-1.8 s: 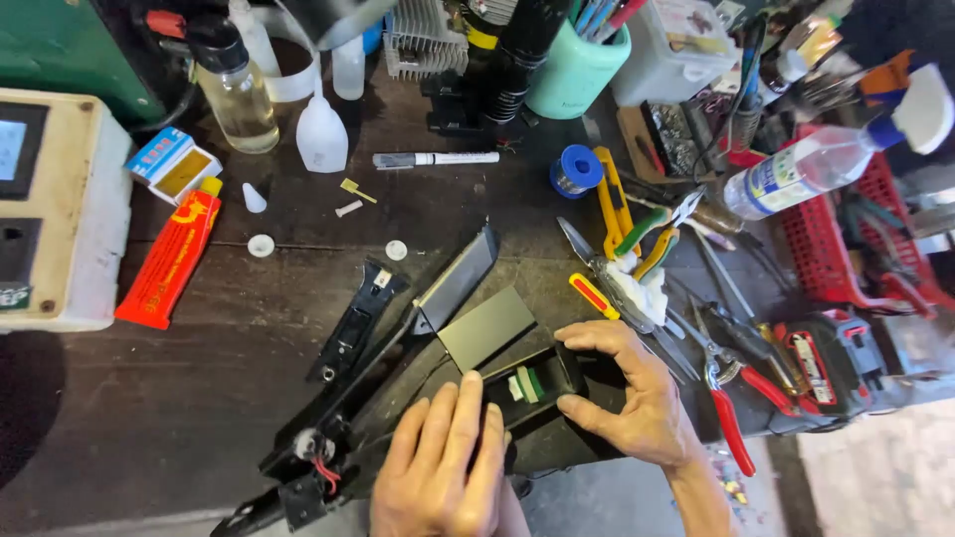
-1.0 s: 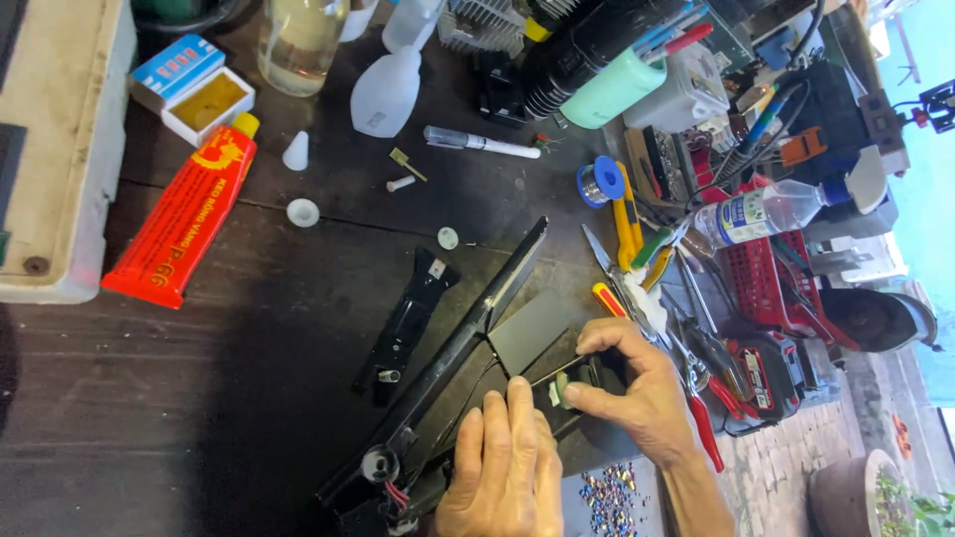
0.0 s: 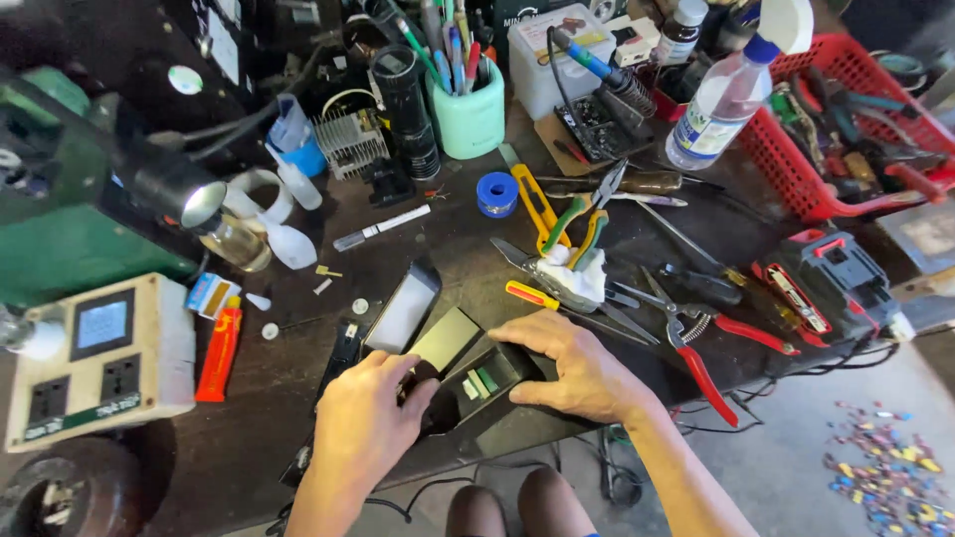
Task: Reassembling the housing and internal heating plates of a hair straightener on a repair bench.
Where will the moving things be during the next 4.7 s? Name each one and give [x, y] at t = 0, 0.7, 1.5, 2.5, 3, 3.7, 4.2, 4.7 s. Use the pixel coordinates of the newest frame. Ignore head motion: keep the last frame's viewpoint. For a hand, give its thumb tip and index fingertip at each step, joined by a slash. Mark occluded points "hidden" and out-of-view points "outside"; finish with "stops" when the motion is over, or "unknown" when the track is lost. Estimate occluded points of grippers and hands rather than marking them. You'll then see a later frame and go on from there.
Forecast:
grey rectangular heating plate: [445, 339] [443, 345] [470, 388] [487, 388] [488, 388] [480, 393] [473, 399] [479, 391]
black hair straightener housing: [469, 392] [465, 400] [469, 403] [494, 394] [495, 393] [479, 401] [470, 407] [466, 405]
left hand: [429, 387]/[416, 371] [429, 386]/[408, 374] [431, 419]/[427, 395] [455, 429]/[446, 393] [462, 433]/[445, 390] [448, 450]/[431, 396] [438, 453]/[412, 415] [446, 447]/[426, 436]
right hand: [513, 398]/[488, 335] [518, 408]/[489, 344] [525, 403]/[506, 346] [531, 400]/[513, 331] [535, 397]/[511, 333] [536, 393]/[511, 337] [524, 397]/[505, 348] [522, 397]/[518, 379]

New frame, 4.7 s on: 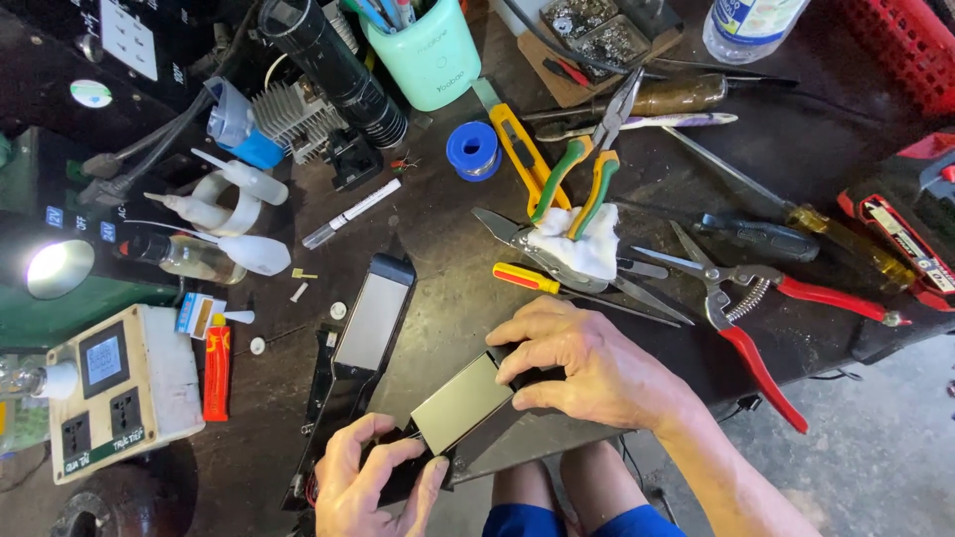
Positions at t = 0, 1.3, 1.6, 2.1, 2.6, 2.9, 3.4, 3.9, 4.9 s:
black hair straightener housing: [452, 418] [461, 411] stops
left hand: [440, 460]/[417, 450] [442, 449]/[422, 421] [442, 451]/[427, 414] [433, 452]/[428, 403] stops
right hand: [513, 405]/[505, 387] [525, 404]/[501, 349] [523, 404]/[502, 351] [523, 405]/[502, 353] [524, 405]/[504, 353] stops

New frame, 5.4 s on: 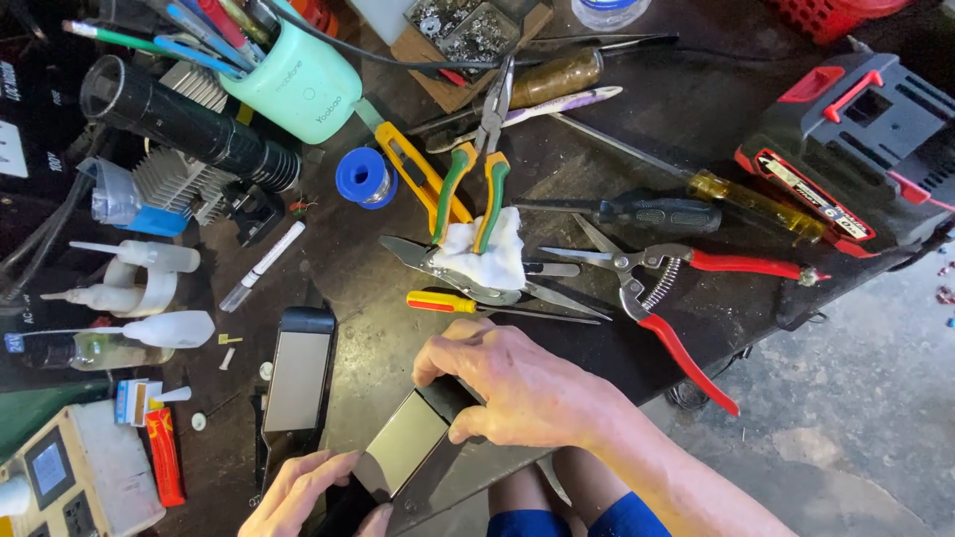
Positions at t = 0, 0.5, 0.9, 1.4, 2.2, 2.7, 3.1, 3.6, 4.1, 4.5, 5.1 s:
grey rectangular heating plate: [401, 443] [400, 443] [398, 445] [401, 444] [402, 441] [399, 444] [397, 445] [388, 441] [381, 441] [377, 454] [382, 457]
black hair straightener housing: [398, 453] [398, 453] [396, 455] [398, 453] [399, 452] [395, 457] [399, 464] [385, 471] [389, 468] [377, 489] [380, 493]
left hand: [387, 501]/[361, 456] [387, 504]/[361, 455] [383, 511]/[354, 470] [384, 502]/[363, 457] [388, 495]/[362, 458] [371, 503]/[350, 458] [359, 503]/[352, 461] [340, 498]/[347, 466] [342, 496]/[342, 470] [345, 502]/[338, 474] [347, 511]/[339, 487]
right hand: [457, 440]/[428, 386] [456, 439]/[429, 387] [455, 440]/[430, 388] [455, 441]/[431, 386] [451, 438]/[421, 391] [454, 436]/[420, 387] [450, 434]/[417, 390] [444, 440]/[406, 403] [431, 475]/[378, 490] [384, 507]/[381, 471] [383, 517]/[388, 477]

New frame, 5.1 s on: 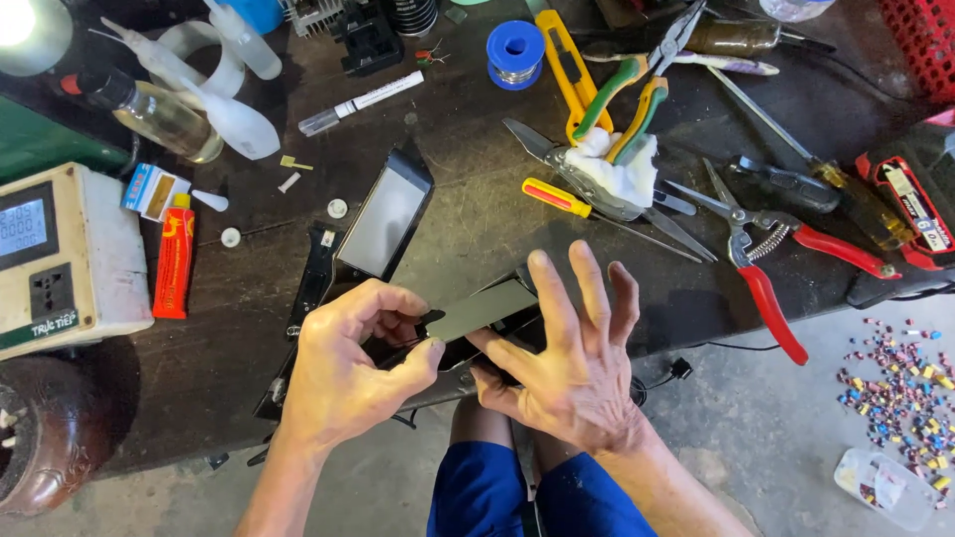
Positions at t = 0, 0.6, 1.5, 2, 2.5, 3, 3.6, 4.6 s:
left hand: [430, 350]/[425, 325] [436, 359]/[430, 327] [458, 374]/[451, 318] [444, 347]/[451, 325] [430, 390]/[404, 345] [408, 366]/[411, 356] [410, 360]/[412, 355] [454, 356]/[434, 309]
right hand: [468, 364]/[477, 331] [534, 333]/[507, 248] [529, 330]/[503, 265] [530, 329]/[506, 260] stops

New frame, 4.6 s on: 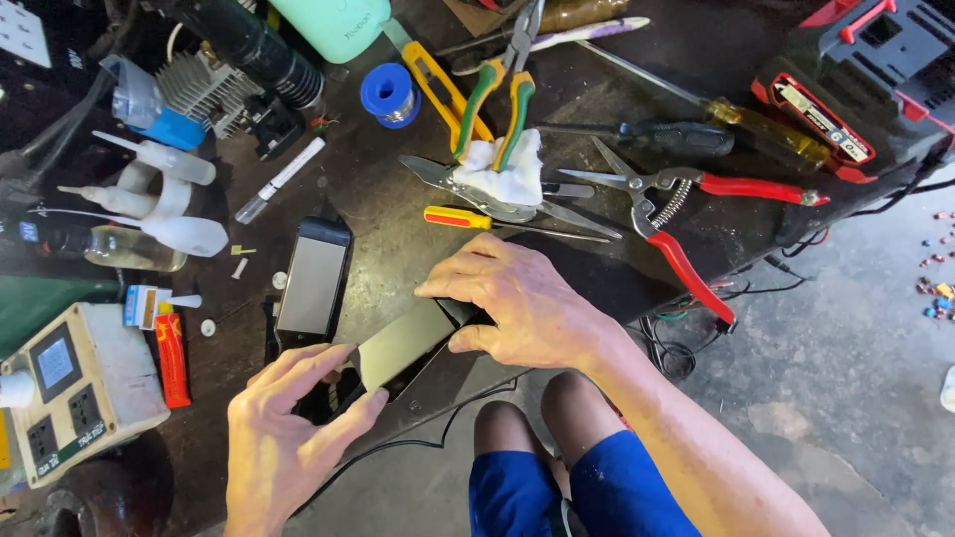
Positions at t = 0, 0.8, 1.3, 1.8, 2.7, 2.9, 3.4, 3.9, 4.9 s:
left hand: [379, 392]/[356, 353] [385, 398]/[359, 355] [395, 404]/[363, 356] [398, 406]/[365, 358] [399, 405]/[367, 358] [400, 403]/[365, 356] [399, 404]/[365, 354] [407, 405]/[370, 346] [369, 410]/[371, 394]
right hand: [452, 347]/[418, 293] [462, 340]/[415, 282] [462, 341]/[416, 280] [463, 341]/[416, 280] [465, 340]/[420, 272] [467, 337]/[422, 276] [465, 338]/[422, 277] [460, 335]/[442, 325] [414, 352]/[404, 312]

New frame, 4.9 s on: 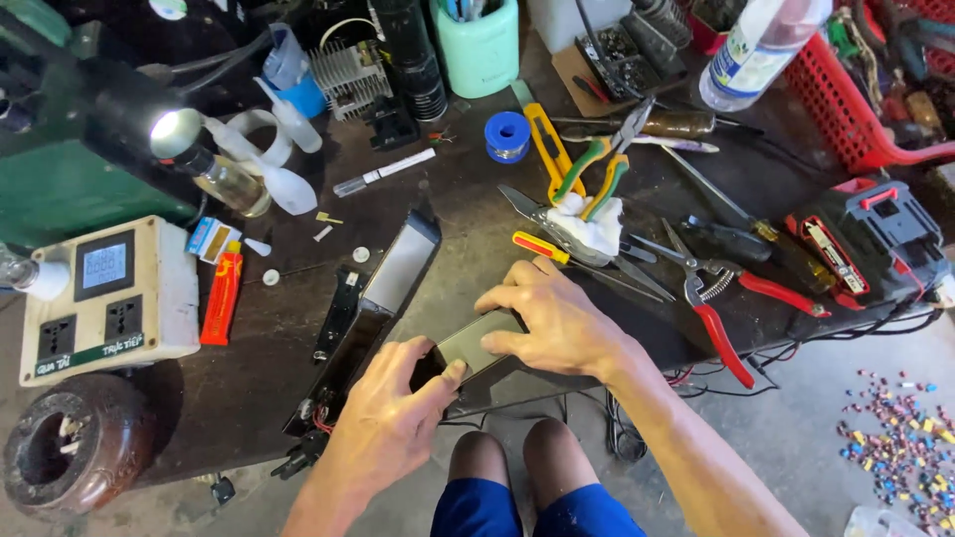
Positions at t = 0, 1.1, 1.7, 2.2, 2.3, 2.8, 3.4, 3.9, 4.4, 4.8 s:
left hand: [438, 386]/[455, 369] [442, 386]/[454, 370] [449, 390]/[458, 376] [445, 392]/[457, 374] [446, 392]/[457, 374] [441, 397]/[456, 379] [441, 388]/[456, 374] [441, 390]/[459, 375] [446, 389]/[452, 376] [462, 386]/[428, 328]
right hand: [486, 346]/[478, 312] [519, 370]/[494, 353] [521, 380]/[492, 355] [528, 362]/[504, 331] [531, 362]/[505, 338] [525, 336]/[516, 314] [497, 346]/[519, 321] [504, 340]/[521, 315] [511, 342]/[525, 307] [505, 350]/[508, 314]

